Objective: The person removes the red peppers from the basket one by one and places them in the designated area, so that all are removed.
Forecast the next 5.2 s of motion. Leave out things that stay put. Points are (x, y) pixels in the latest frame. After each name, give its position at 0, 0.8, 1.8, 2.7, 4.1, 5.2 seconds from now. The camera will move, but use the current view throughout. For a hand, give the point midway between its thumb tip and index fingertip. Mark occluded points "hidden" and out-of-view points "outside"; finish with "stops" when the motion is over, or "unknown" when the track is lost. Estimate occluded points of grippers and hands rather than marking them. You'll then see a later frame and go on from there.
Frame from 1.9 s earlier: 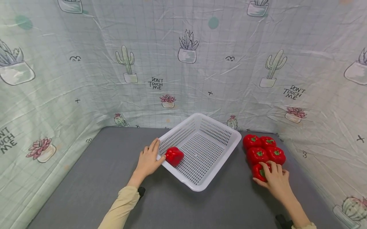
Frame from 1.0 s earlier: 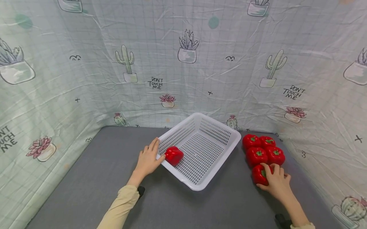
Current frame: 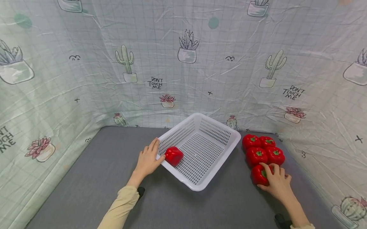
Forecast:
right hand: (259, 176) (255, 171) (223, 149) (193, 122) (169, 141) (172, 156)

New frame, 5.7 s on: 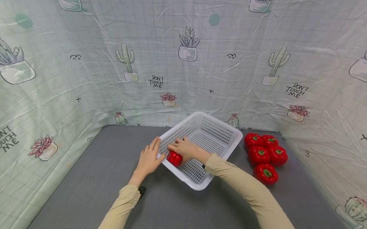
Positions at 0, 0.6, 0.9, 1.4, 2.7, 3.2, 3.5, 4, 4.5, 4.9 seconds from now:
red bell pepper: (175, 157) (175, 156) (175, 155) (174, 151) (185, 139) (192, 140) (198, 142) (207, 146) (219, 152) (231, 156)
right hand: (173, 158) (173, 157) (173, 156) (173, 152) (182, 140) (189, 142) (195, 144) (202, 146) (215, 152) (229, 156)

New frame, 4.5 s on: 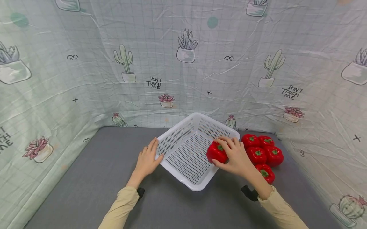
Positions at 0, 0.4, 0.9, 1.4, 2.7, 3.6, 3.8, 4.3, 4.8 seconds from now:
red bell pepper: (217, 152) (230, 156) (243, 162) (257, 164) (287, 170) (284, 171) (283, 171) (283, 172) hidden
right hand: (214, 152) (227, 156) (240, 161) (257, 162) (286, 166) (281, 168) (281, 169) (280, 174) unknown

